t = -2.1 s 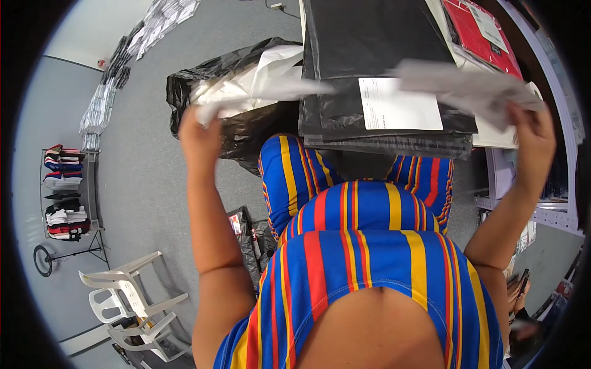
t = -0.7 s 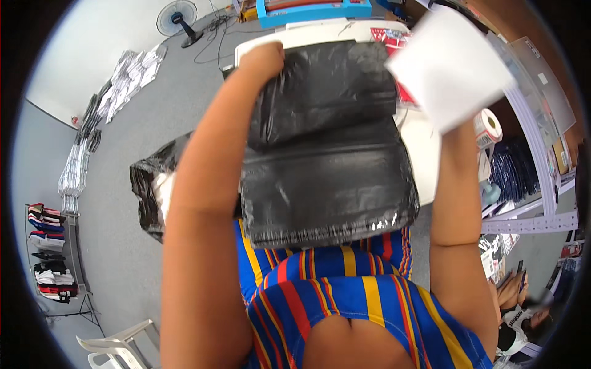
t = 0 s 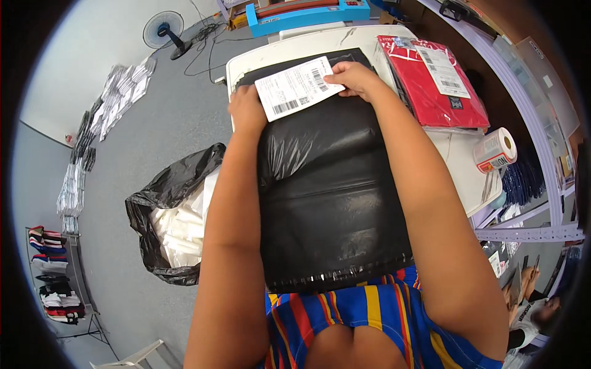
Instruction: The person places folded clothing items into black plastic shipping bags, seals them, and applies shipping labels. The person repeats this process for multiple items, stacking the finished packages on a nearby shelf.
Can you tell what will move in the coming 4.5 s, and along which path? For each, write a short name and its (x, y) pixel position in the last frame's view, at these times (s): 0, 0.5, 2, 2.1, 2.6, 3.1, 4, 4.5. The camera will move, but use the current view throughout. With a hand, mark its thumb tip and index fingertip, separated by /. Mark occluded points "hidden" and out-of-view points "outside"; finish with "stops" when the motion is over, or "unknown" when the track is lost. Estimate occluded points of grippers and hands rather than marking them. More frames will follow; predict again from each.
black plastic mailer bag: (314, 120) (316, 109) (369, 115) (369, 115) (334, 104) (313, 101) (120, 161) (231, 338)
white shipping label: (298, 88) (295, 89) (276, 94) (276, 94) (276, 94) (294, 94) (90, 204) hidden
white shipping label: (441, 71) (441, 71) (441, 71) (441, 71) (441, 71) (441, 71) (438, 66) (463, 131)
roll of red stickers: (495, 149) (495, 149) (490, 156) (491, 163) stops
red warning sticker: hidden hidden (486, 179) (494, 191) (408, 90) (342, 73) (78, 131) hidden
left hand: (264, 96)/(259, 89) (290, 104)/(283, 89) (475, 142)/(488, 145) (471, 135)/(488, 145) (340, 67)/(355, 51) (326, 67)/(322, 61) (38, 220)/(33, 209) (161, 316)/(153, 307)
right hand: (323, 79)/(329, 78) (322, 85)/(339, 72) (494, 182)/(498, 173) (503, 199)/(504, 194) (436, 116)/(431, 97) (362, 81)/(345, 75) (424, 81)/(428, 68) (481, 164)/(476, 144)

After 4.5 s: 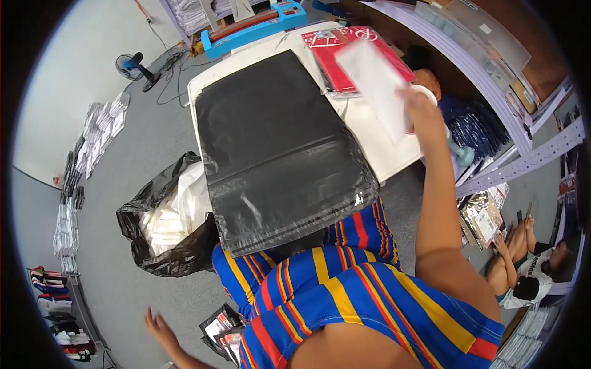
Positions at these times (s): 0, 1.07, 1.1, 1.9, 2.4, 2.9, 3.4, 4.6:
black plastic mailer bag: (277, 148) (277, 148) (277, 148) (277, 148) (270, 135) (257, 148) (280, 171) (215, 104)
white shipping label: (377, 85) (387, 154) stops
red shirt in clear wrap: (351, 60) (374, 52) (351, 33) (305, 165) (288, 289) (308, 257) (320, 266) hidden
left hand: (156, 315)/(148, 308) (244, 220)/(243, 208) (243, 226)/(242, 215) (253, 228)/(249, 218) (239, 214)/(234, 209) (225, 238)/(220, 223) (251, 272)/(238, 260) unknown
right hand: (409, 109)/(399, 94) (353, 49)/(350, 42) (364, 40)/(358, 31) (378, 224)/(354, 225) (353, 299)/(338, 306) (368, 271)/(354, 273) (384, 216)/(386, 202) unknown

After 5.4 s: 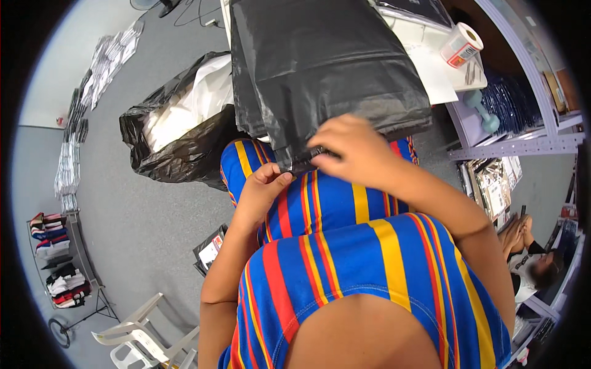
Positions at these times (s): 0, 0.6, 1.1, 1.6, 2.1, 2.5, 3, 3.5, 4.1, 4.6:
black plastic mailer bag: (328, 69) (322, 70) (322, 57) (322, 57) (334, 74) (339, 66) (334, 57) (318, 46) stops
white shipping label: (432, 76) (432, 76) (432, 76) (432, 76) (432, 76) (432, 76) (433, 69) (363, 108) (245, 154) (251, 186)
white packing slip: hidden hidden hidden hidden hidden hidden hidden (363, 108) (361, 113) (338, 88)
clear adhesive liner strip: (309, 158) (419, 124) hidden hidden hidden hidden hidden hidden hidden hidden
left hand: (287, 174)/(287, 174) (274, 177)/(271, 179) (383, 152)/(410, 127) (155, 134)/(148, 145) (259, 152)/(268, 137) (267, 147)/(259, 146) (260, 133)/(249, 124) (316, 112)/(318, 106) (196, 173)/(207, 167) (244, 204)/(230, 183)
right hand: (323, 160)/(318, 146) (462, 121)/(457, 121) (394, 166)/(399, 151) (445, 102)/(443, 91) (423, 107)/(417, 86) (422, 110)/(422, 104) (457, 103)/(452, 85) (416, 107)/(414, 82) (397, 109)/(397, 109) (363, 86)/(369, 78)

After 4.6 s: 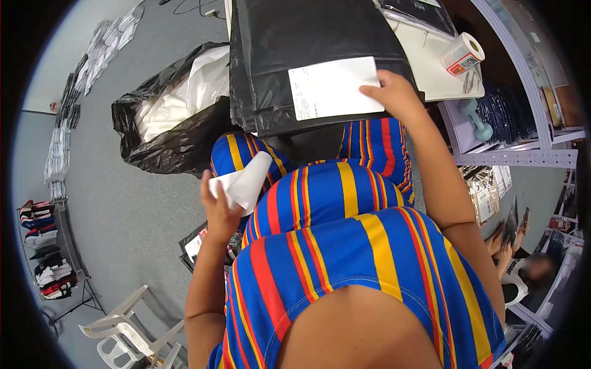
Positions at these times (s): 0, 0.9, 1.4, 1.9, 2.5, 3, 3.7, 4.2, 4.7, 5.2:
black plastic mailer bag: (319, 51) (319, 51) (319, 51) (319, 51) (323, 45) (332, 24) (300, 41) (311, 39) (306, 25) (306, 25)
white shipping label: (242, 183) (250, 161) (269, 160) (466, 49) (463, 46) (513, 6) (297, 11) (299, 16) (292, 14) (292, 14)
white packing slip: (336, 88) (337, 83) (337, 83) (337, 83) (344, 78) hidden hidden hidden hidden hidden
left hand: (233, 200)/(220, 179) (254, 159)/(234, 131) (260, 168)/(255, 159) (121, 131)/(122, 118) (302, 126)/(313, 109) outside (237, 26)/(232, 26) (272, 26)/(268, 14) (446, 42)/(461, 38) (459, 57)/(460, 47)
right hand: (361, 88)/(368, 80) (275, 158)/(270, 134) (305, 127)/(311, 118) (492, 73)/(488, 68) (490, 73)/(487, 66) (523, 40)/(515, 30) (316, 7)/(315, 9) (330, 9)/outside (453, 61)/(470, 62) (462, 63)/(466, 61)

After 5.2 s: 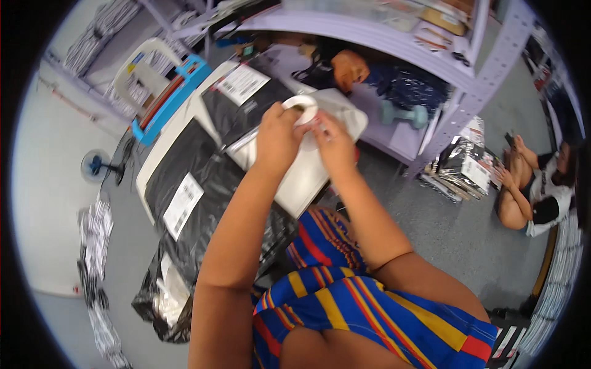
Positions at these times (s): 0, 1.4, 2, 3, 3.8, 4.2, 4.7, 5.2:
black plastic mailer bag: (199, 203) (199, 203) (212, 208) outside hidden hidden hidden hidden
black plastic mailer bag: (277, 231) (277, 231) (277, 231) (277, 231) (277, 231) (277, 231) (277, 231) (213, 200)
white shipping label: (183, 205) (183, 205) (192, 202) outside hidden hidden hidden hidden
white shipping label: (242, 83) (242, 83) (242, 83) (213, 90) (288, 187) stops
red warning sticker: (312, 125) (278, 85) (209, 172) outside hidden hidden hidden hidden
black shirt in clear wrap: (242, 103) (242, 103) (242, 103) (242, 103) (244, 98) (257, 91) (199, 112) (252, 343)
left hand: (305, 126)/(298, 114) (207, 145)/(203, 127) (179, 192)/(178, 190) outside (219, 268)/(208, 252) (217, 268)/(207, 253) (225, 300)/(222, 296) (221, 290)/(204, 281)
right hand: (315, 126)/(320, 114) (304, 110)/(300, 97) (228, 172)/(218, 173) (239, 82)/(236, 70) (223, 135)/(224, 116) (230, 108)/(229, 104) (129, 87)/(143, 37) (261, 346)/(243, 356)

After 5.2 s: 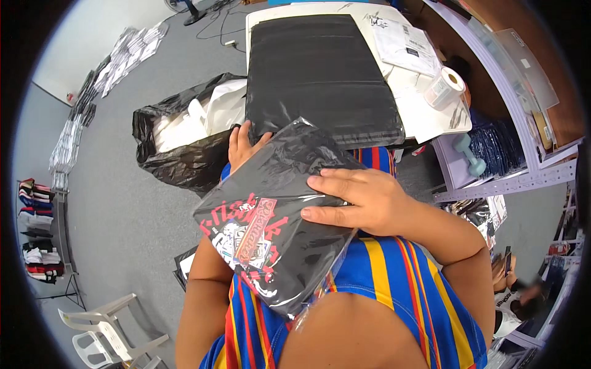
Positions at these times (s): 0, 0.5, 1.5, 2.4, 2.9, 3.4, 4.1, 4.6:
black plastic mailer bag: (319, 78) (316, 74) (317, 110) (313, 24) (329, 105) (332, 118) (333, 118) (329, 122)
black shirt in clear wrap: (282, 217) (294, 210) (327, 201) hidden hidden hidden hidden hidden
left hand: (269, 149)/(264, 128) (261, 137)/(250, 116) (260, 199)/(261, 188) unknown
right hand: (340, 212)/(310, 212) (367, 198)/(348, 191) (398, 172)/(394, 176) unknown

